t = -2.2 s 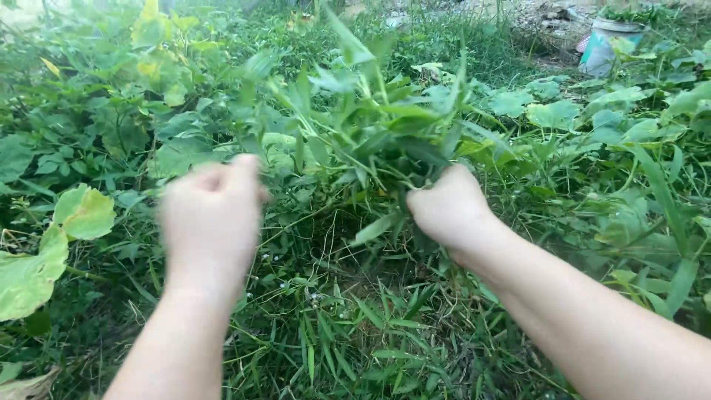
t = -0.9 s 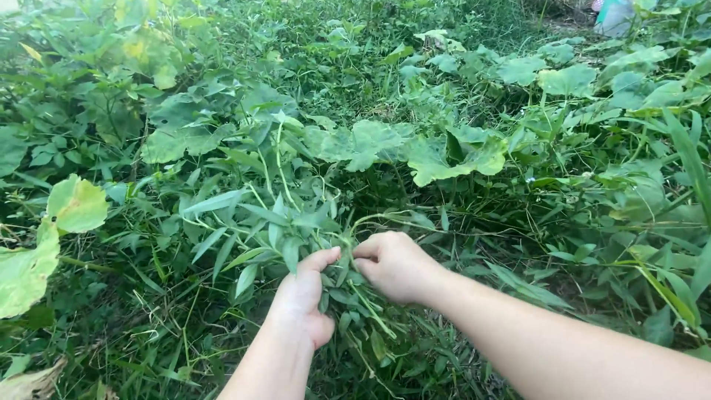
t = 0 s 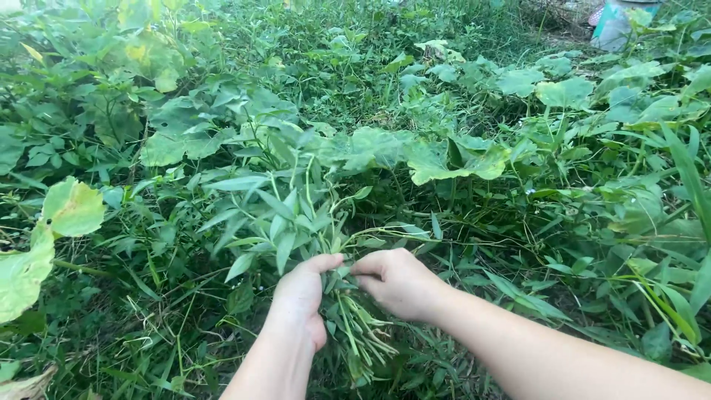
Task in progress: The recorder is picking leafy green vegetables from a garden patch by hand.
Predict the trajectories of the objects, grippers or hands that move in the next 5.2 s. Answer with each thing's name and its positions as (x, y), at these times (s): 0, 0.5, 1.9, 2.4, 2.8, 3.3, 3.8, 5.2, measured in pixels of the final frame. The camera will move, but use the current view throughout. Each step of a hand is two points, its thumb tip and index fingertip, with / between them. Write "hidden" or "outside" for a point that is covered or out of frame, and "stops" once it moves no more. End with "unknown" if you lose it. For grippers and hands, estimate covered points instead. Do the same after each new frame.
bunch of leafy green stems: (309, 247) (289, 241) (129, 251) (124, 195) (289, 218) (384, 196) (366, 211) (396, 148)
left hand: (336, 257)/(339, 260) (310, 245)/(319, 251) (171, 235)/(177, 239) (159, 174)/(167, 185) (316, 214)/(315, 232) (410, 196)/(413, 205) (393, 210)/(397, 218) (436, 155)/(420, 157)
right hand: (355, 281)/(350, 274) (352, 278)/(353, 277) (386, 254)/(384, 258) (461, 150)/(453, 175) (389, 367)/(386, 354) (509, 307)/(503, 313) (499, 321)/(508, 325) (689, 120)/(680, 119)

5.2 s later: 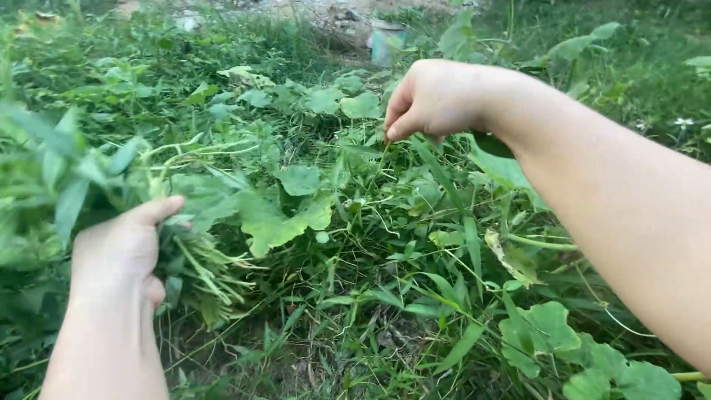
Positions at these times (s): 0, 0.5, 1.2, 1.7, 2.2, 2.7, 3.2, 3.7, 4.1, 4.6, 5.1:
bunch of leafy green stems: (128, 200) (320, 202) (186, 183) (213, 214) (248, 216) (259, 214) (159, 199) (197, 206) (175, 218) (166, 210) (246, 224)
left hand: (184, 199)/(175, 201) (351, 254)/(351, 241) (226, 200)/(237, 205) (245, 222)/(266, 224) (276, 224)/(278, 238) (274, 241)/(273, 246) (199, 210)/(199, 218) (243, 220)/(258, 213) (223, 226)/(231, 217) (207, 224)/(217, 217) (270, 232)/(280, 237)
right hand: (388, 136)/(387, 134) (369, 90)/(367, 92) (341, 221)/(322, 204) (305, 263)/(299, 267) (311, 260)/(301, 259) (287, 302)/(288, 300) (344, 143)/(347, 150) (371, 288)/(362, 294) (366, 332)/(366, 330) (373, 303)/(375, 315) (324, 316)/(322, 332)

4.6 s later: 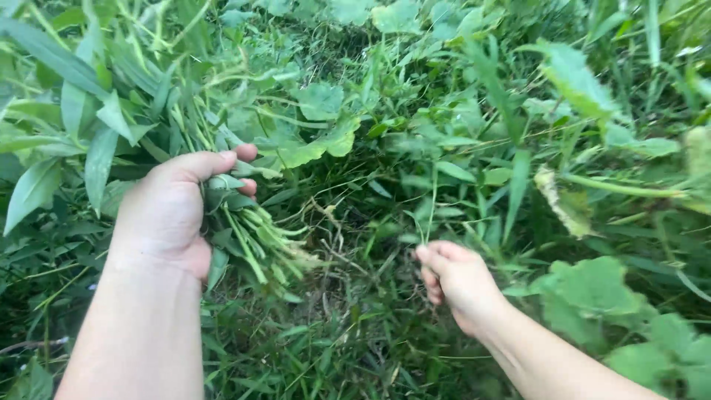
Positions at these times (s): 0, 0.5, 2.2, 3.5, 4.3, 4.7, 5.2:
bunch of leafy green stems: (183, 139) (274, 160) outside (124, 238) (94, 259) (250, 215) (289, 178)
left hand: (230, 158)/(242, 151) (301, 171)/(313, 178) (28, 229)/(37, 247) (152, 244)/(157, 251) (127, 269)/(131, 279) (277, 229)/(292, 234) (319, 180)/(318, 199)
right hand: (415, 257)/(416, 271) (361, 269)/(358, 286) (334, 386)/(336, 385) (314, 310)/(306, 310) (269, 336)/(263, 347) (312, 250)/(315, 263) (466, 193)/(461, 200)

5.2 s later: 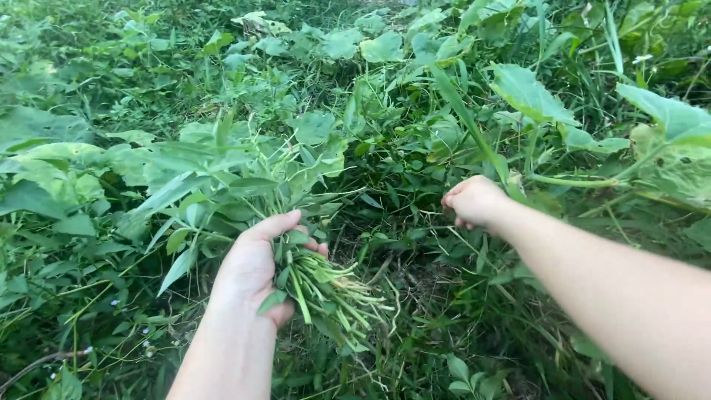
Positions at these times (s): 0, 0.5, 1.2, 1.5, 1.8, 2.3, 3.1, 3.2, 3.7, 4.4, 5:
bunch of leafy green stems: (267, 213) (277, 219) (271, 214) (293, 215) (240, 220) (258, 224) (257, 222) (245, 220) (95, 187) (197, 224) (248, 222)
left hand: (296, 211)/(298, 229) (302, 213)/(305, 229) (302, 209)/(305, 224) (299, 189)/(322, 204) (270, 222)/(277, 227) (284, 225)/(291, 226) (280, 230)/(287, 233) (271, 224)/(278, 227) (99, 186)/(119, 189) (228, 215)/(240, 220) (256, 213)/(271, 216)
right hand: (445, 203)/(442, 210) (403, 243)/(402, 257) (420, 133)/(421, 144) (336, 204)/(328, 202) (391, 184)/(382, 189) (420, 238)/(423, 245) (409, 256)/(413, 255) (406, 257)/(410, 255) (436, 359)/(444, 369) (275, 131)/(279, 138) (278, 219)/(269, 221)

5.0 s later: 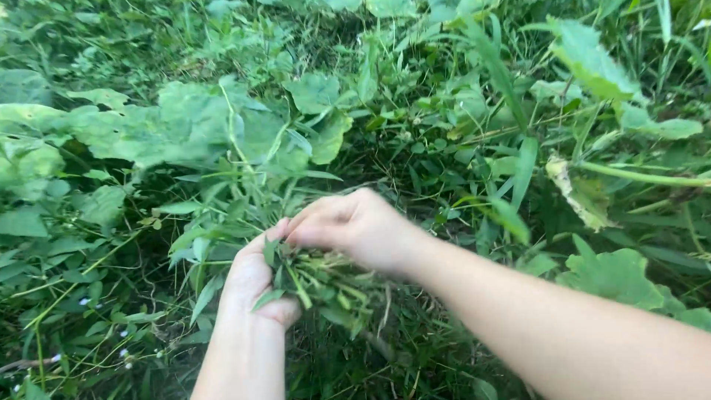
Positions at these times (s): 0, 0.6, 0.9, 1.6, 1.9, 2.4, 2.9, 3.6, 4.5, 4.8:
bunch of leafy green stems: (272, 228) (283, 234) (278, 239) (210, 261) (188, 240) (388, 217) (322, 191) (367, 195) (377, 192) (368, 189)
left hand: (281, 219)/(297, 222) (308, 241)/(310, 254) (314, 252)/(317, 263) (248, 262)/(250, 273) (231, 242)/(238, 254) (415, 241)/(425, 241) (344, 185)/(345, 194) (388, 194)/(391, 202) (399, 194)/(405, 208) (389, 197)/(392, 208)
right hand: (308, 231)/(298, 232) (450, 247)/(438, 230) (451, 264)/(454, 260) (374, 259)/(379, 257) (375, 267)/(372, 264) (442, 269)/(443, 238) (521, 254)/(509, 258) (469, 203)/(468, 219) (512, 231)/(496, 241) (486, 224)/(475, 237)

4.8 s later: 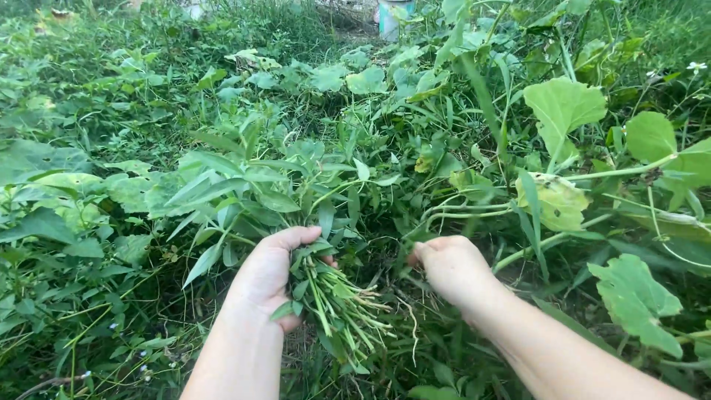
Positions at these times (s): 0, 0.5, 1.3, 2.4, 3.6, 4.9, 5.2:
bunch of leafy green stems: (298, 222) (289, 235) (277, 239) (256, 201) (242, 189) (265, 213) (257, 191)
left hand: (316, 229)/(321, 238) (310, 241)/(314, 247) (297, 239)/(300, 246) (284, 196)/(294, 207) (268, 199)/(265, 215) (292, 214)/(295, 227) (293, 200)/(310, 201)
right hand: (412, 249)/(406, 262) (431, 206)/(430, 215) (427, 216)/(440, 228) (306, 232)/(306, 228) (374, 202)/(366, 203) (429, 136)/(425, 144) (421, 113)/(410, 121)

